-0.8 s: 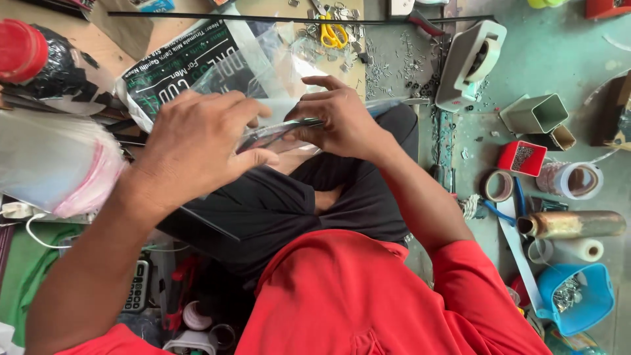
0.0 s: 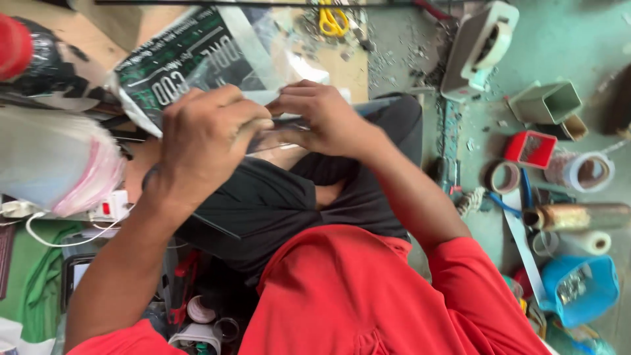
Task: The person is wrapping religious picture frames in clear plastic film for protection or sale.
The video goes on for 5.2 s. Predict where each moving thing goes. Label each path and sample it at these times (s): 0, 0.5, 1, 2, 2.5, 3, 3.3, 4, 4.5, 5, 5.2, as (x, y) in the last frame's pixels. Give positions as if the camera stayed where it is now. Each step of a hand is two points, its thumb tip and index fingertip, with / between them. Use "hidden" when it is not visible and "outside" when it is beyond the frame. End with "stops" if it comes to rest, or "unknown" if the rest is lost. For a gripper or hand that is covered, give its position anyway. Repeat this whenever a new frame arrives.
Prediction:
black picture frame in clear plastic sleeve: (308, 128) (283, 140) (279, 157) (293, 155) (293, 156) (292, 153) (289, 155) (313, 140) (307, 131) (316, 136) (313, 134)
left hand: (263, 123)/(258, 114) (260, 107)/(253, 100) (284, 116)/(278, 111) (299, 115)/(300, 98) (292, 97)/(291, 100) (292, 94)/(303, 84) (304, 104)/(303, 99) (38, 14)/(40, 24) (229, 110)/(181, 32) (316, 101)/(304, 76) (315, 104)/(304, 91)
right hand: (281, 141)/(274, 107) (269, 124)/(271, 98) (289, 124)/(297, 111) (309, 108)/(319, 99) (308, 111)/(314, 101) (315, 104)/(320, 95) (312, 105)/(320, 97) (358, 83)/(362, 84) (327, 75)/(333, 72) (294, 105)/(303, 89) (296, 109)/(305, 87)

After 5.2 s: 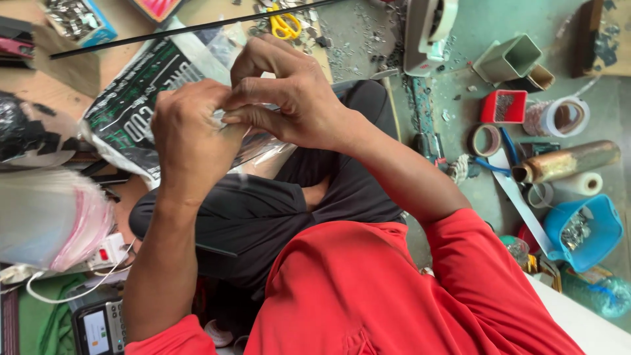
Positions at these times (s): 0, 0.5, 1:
black picture frame in clear plastic sleeve: (258, 146) (246, 126) (247, 176)
left hand: (256, 114)/(241, 104) (191, 121)/(181, 119) (132, 205)/(135, 205)
right hand: (232, 126)/(233, 102) (326, 57)/(315, 43) (368, 137)/(357, 141)

